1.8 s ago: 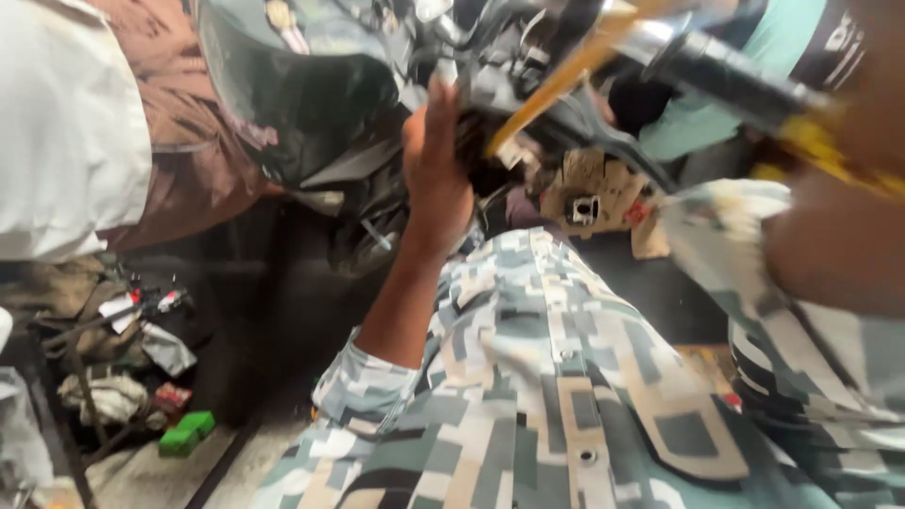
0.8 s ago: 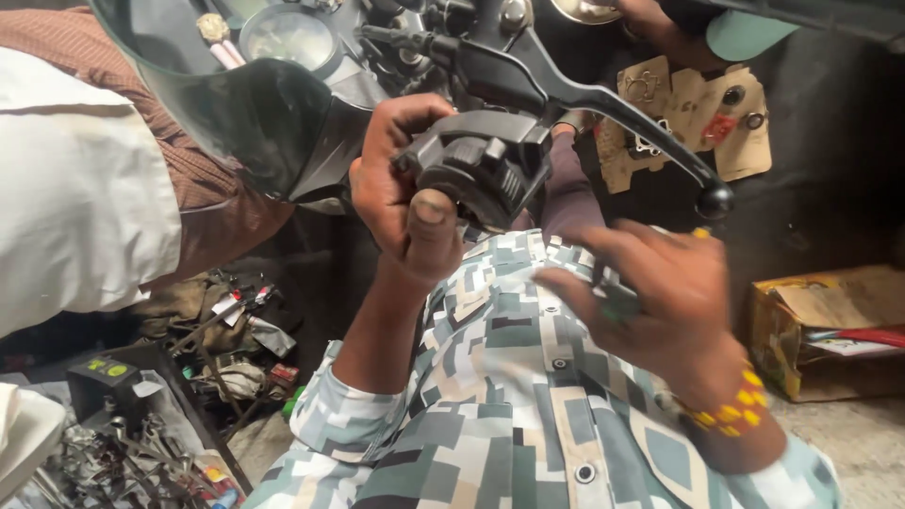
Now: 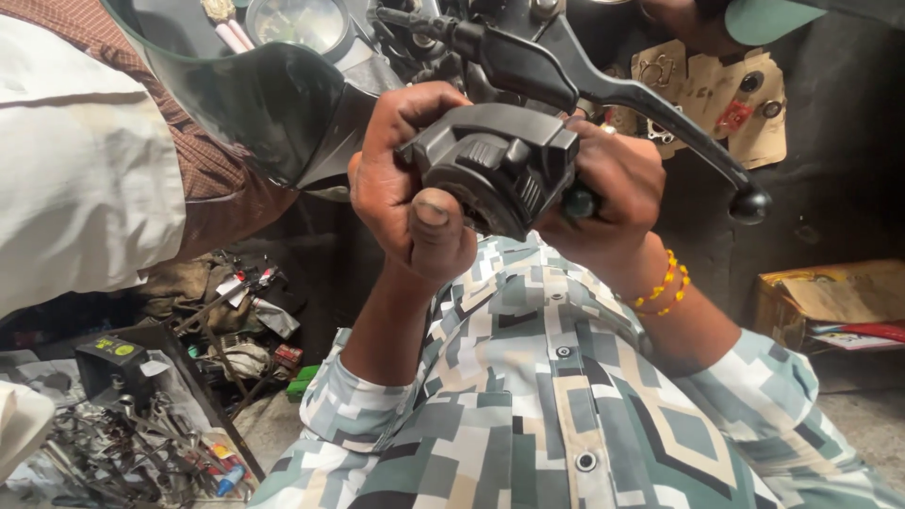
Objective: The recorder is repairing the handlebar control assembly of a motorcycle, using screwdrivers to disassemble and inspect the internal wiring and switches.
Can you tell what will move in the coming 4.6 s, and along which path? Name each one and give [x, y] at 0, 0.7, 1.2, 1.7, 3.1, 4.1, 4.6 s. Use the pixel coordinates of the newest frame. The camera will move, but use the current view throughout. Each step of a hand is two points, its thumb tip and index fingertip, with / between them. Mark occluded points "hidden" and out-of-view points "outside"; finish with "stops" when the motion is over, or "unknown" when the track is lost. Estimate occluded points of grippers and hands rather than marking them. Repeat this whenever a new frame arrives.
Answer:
long yellow screwdriver with green handle: [580, 201] [594, 205] [590, 198] [588, 197] [582, 202] [561, 168] [541, 191]
black handlebar switch housing: [495, 167] [489, 151] [492, 149] [490, 151] [488, 152] [437, 131] [488, 123]
left hand: [433, 209]/[457, 105] [416, 185]/[460, 103] [426, 188]/[469, 104] [412, 184]/[465, 103] [406, 172]/[467, 108] [351, 150]/[421, 112] [399, 168]/[425, 93]
right hand: [513, 199]/[552, 159] [509, 198]/[549, 153] [511, 189]/[546, 149] [511, 183]/[548, 152] [500, 211]/[538, 164] [508, 182]/[524, 125] [546, 172]/[528, 129]

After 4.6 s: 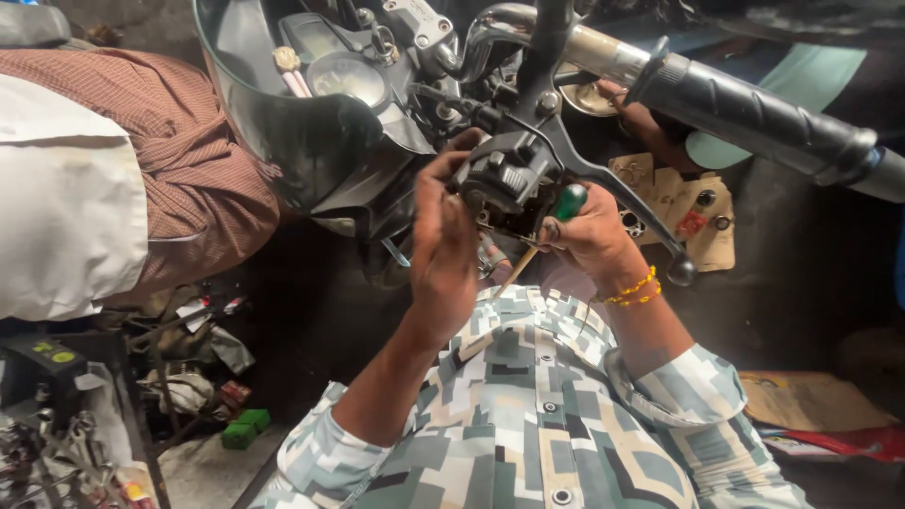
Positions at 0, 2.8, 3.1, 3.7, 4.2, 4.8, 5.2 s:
long yellow screwdriver with green handle: [537, 245] [502, 271] [490, 282] [488, 290] [491, 284] [496, 270] [495, 249]
black handlebar switch housing: [506, 180] [513, 200] [523, 208] [524, 217] [521, 220] [481, 200] [466, 187]
left hand: [444, 197]/[467, 146] [434, 160]/[471, 78] [493, 208]/[532, 156] [472, 199]/[516, 176] [468, 207]/[516, 185] [392, 203]/[461, 144] [360, 204]/[447, 156]
right hand: [544, 228]/[531, 193] [529, 239]/[499, 183] [519, 223]/[493, 182] [512, 229]/[487, 191] [514, 228]/[491, 201] [502, 263]/[476, 200] [484, 266]/[476, 198]

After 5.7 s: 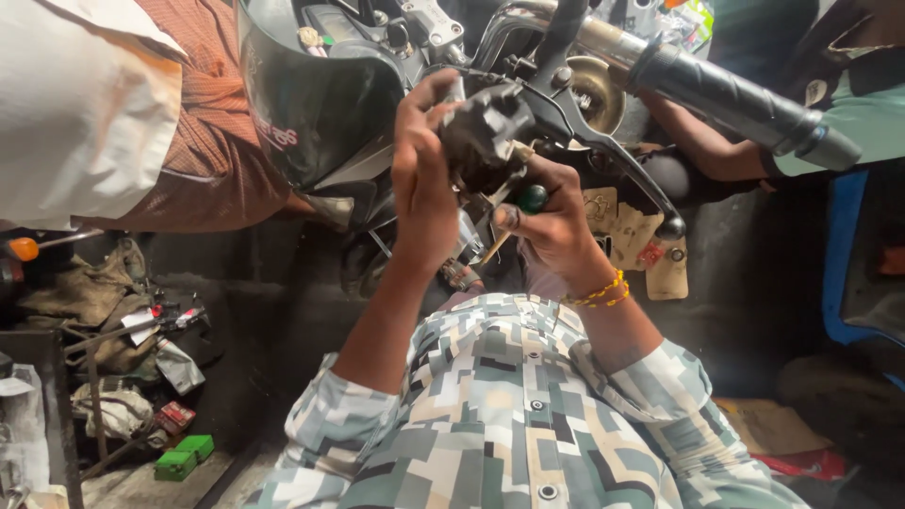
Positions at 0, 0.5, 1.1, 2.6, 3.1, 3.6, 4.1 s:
long yellow screwdriver with green handle: [515, 219] [526, 210] [534, 214] [550, 215] [549, 208] stops
left hand: [418, 145]/[450, 87] [499, 208]/[439, 87] [468, 197]/[408, 88] [487, 198]/[416, 110] [491, 197]/[414, 117] stops
right hand: [498, 219]/[486, 166] [489, 219]/[497, 207] [483, 226]/[485, 203] [505, 214]/[507, 182] [509, 211]/[514, 174] stops

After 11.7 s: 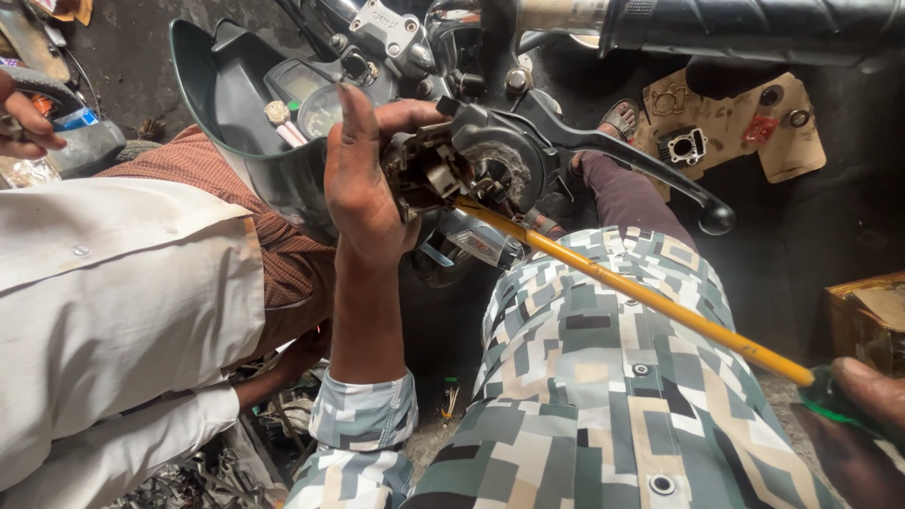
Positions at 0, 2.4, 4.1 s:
long yellow screwdriver with green handle: [679, 314] hidden [900, 282]
black handlebar switch housing: [470, 163] [441, 163] [420, 182]
left hand: [340, 112]/[436, 119] [420, 145]/[391, 122] [408, 261]/[375, 151]

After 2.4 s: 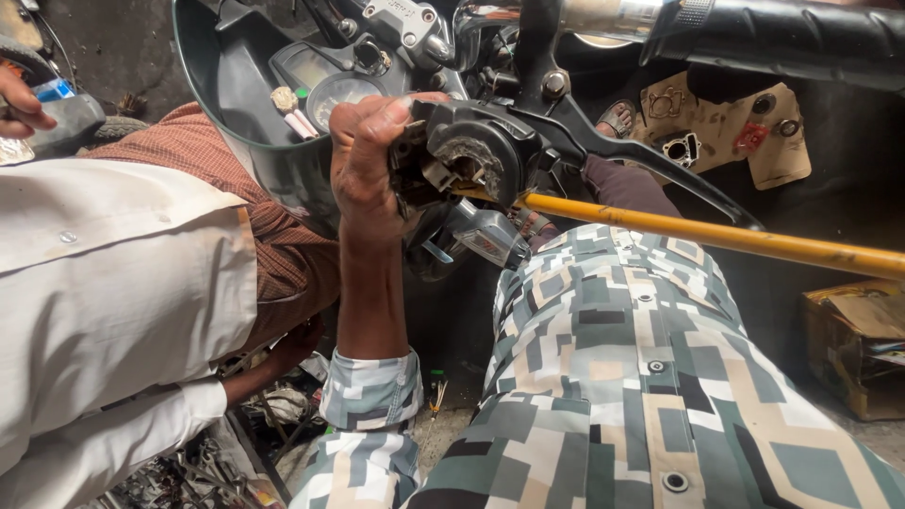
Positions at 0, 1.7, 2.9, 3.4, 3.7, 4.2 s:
long yellow screwdriver with green handle: hidden [871, 293] [719, 259] [703, 263] [699, 262] [694, 262]
black handlebar switch housing: [464, 156] [444, 174] [463, 176] stops
left hand: [440, 136]/[418, 109] [428, 255]/[398, 139] [473, 216]/[410, 178] [463, 215]/[396, 170] stops

